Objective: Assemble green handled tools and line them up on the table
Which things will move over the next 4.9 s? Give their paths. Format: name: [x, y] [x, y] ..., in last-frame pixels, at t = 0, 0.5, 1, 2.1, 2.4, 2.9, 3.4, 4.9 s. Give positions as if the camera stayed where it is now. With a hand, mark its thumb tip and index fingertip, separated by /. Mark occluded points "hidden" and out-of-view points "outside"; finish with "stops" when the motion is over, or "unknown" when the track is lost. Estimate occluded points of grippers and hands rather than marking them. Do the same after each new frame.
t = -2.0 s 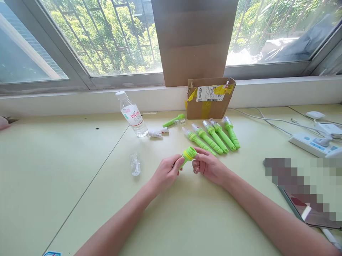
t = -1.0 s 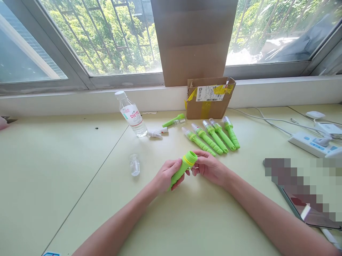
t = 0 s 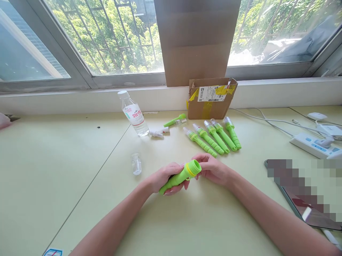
green ribbed tool handle with yellow ring: [180, 178] [177, 181] [176, 179] [193, 190] [196, 185] [183, 167] [193, 165] [200, 161]
left hand: [186, 166]/[187, 190] [185, 172]/[181, 194] [184, 170]/[179, 191] [202, 180]/[197, 199] [206, 186]/[196, 186] [189, 158]/[181, 164] [185, 161]/[186, 164] [166, 141]/[161, 134]
right hand: [194, 168]/[192, 166] [193, 173]/[191, 173] [192, 169]/[189, 171] [190, 157]/[186, 163] [192, 153]/[187, 160] [200, 148]/[186, 159] [189, 157]/[184, 159] [197, 152]/[189, 156]

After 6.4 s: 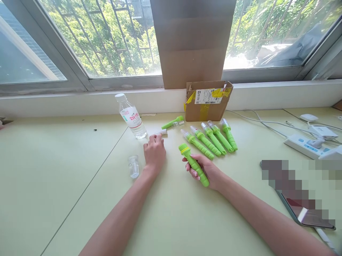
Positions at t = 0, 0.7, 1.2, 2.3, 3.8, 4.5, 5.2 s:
clear plastic cap: [134, 167] [134, 167] [134, 167] [134, 167] [169, 130] [183, 136] [182, 135]
white tool tip insert: hidden [171, 143] [174, 142] [179, 138] [181, 138] [184, 137] [184, 137]
left hand: [161, 141]/[162, 136] [173, 140]/[172, 137] [176, 142]/[176, 136] [171, 143]/[171, 139] [167, 120]/[166, 126] [185, 137]/[184, 135] [184, 140]/[185, 137]
right hand: [191, 155]/[184, 160] [187, 159]/[182, 164] [188, 158]/[182, 162] [187, 161]/[184, 160] [188, 160]/[185, 160] [187, 160]/[190, 158] [189, 154]/[185, 158]

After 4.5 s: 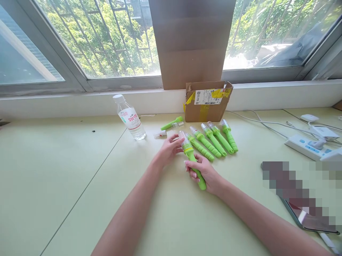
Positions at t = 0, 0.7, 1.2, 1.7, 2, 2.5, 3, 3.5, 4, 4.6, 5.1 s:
green ribbed tool handle with yellow ring: [195, 167] [194, 166] [192, 166] [193, 166] [194, 165] [192, 165] [191, 156] stops
white tool tip insert: [184, 139] [183, 139] [180, 139] [181, 140] [180, 139] [178, 140] stops
right hand: [187, 162]/[190, 160] [189, 156]/[185, 160] [189, 156]/[188, 161] [188, 157]/[188, 162] [189, 156]/[187, 161] [189, 156]/[188, 163] [188, 161]/[189, 154] [191, 158]/[187, 155] [191, 159]/[189, 152] [190, 157]/[192, 165] [191, 159]/[190, 150]

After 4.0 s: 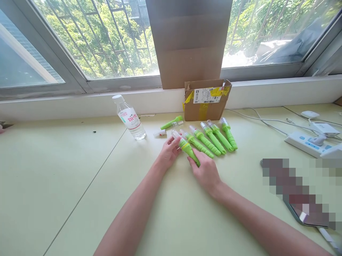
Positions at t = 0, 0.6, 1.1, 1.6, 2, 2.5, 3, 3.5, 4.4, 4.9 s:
clear plastic cap: [176, 137] [175, 137] [175, 137] [175, 137] [174, 138] [175, 138] [175, 138] [174, 137] [174, 145] [174, 144]
white tool tip insert: [177, 138] [176, 139] [176, 138] [176, 139] [175, 139] [176, 139] [176, 139] [175, 139] [175, 146] [175, 145]
left hand: [180, 137]/[182, 134] [179, 138]/[181, 134] [178, 136]/[181, 134] [180, 137]/[181, 137] [179, 137]/[181, 135] [180, 137]/[182, 135] [181, 136]/[182, 137] [179, 136]/[180, 136] [177, 136]/[176, 140] [180, 137]/[176, 135]
right hand: [190, 157]/[189, 150] [189, 155]/[191, 163] [190, 158]/[189, 149] [189, 156]/[184, 155] [189, 155]/[184, 152] [192, 157]/[190, 147] [190, 156]/[189, 147] [188, 154]/[185, 150] [189, 159]/[190, 156] [187, 158]/[191, 166]

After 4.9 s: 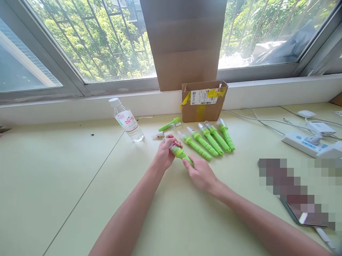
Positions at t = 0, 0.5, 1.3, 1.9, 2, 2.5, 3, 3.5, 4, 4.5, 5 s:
green ribbed tool handle with yellow ring: [186, 159] [186, 159] [184, 169] [185, 157] [185, 157] [182, 161] [189, 157] [185, 165] [189, 162] [185, 164] [186, 159]
left hand: [177, 139]/[173, 137] [172, 134]/[173, 135] [173, 136]/[167, 145] [169, 131]/[169, 141] [169, 132]/[168, 141] [174, 135]/[169, 145] [173, 131]/[173, 142] [179, 136]/[172, 146] [180, 134]/[179, 145] [183, 138]/[176, 147] [175, 133]/[175, 138]
right hand: [184, 160]/[188, 168] [184, 161]/[186, 163] [180, 159]/[182, 174] [186, 160]/[188, 155] [185, 161]/[188, 156] [179, 162]/[185, 172] [193, 161]/[194, 163] [182, 174]/[191, 172] [191, 167]/[192, 168] [181, 173]/[189, 172] [187, 165]/[184, 156]

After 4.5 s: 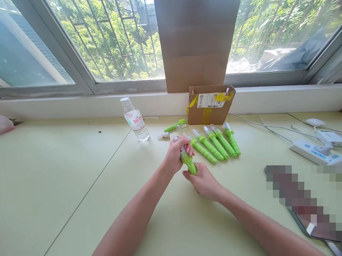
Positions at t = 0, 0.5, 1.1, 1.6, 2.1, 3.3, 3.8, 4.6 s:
green ribbed tool handle with yellow ring: [191, 166] [191, 161] [193, 157] [193, 156] [196, 155] [198, 159] stops
white tool tip insert: hidden [178, 146] [183, 145] stops
left hand: [191, 140]/[183, 148] [183, 134]/[182, 139] [187, 144]/[184, 139] [190, 147]/[186, 138] [190, 147]/[186, 138] [174, 142]/[170, 135] [173, 135]/[169, 127] [167, 138]/[167, 135]
right hand: [186, 174]/[195, 174] [193, 167]/[189, 158] [200, 166]/[192, 153] [201, 166]/[191, 154] [195, 165]/[189, 156] [187, 179]/[188, 183] stops

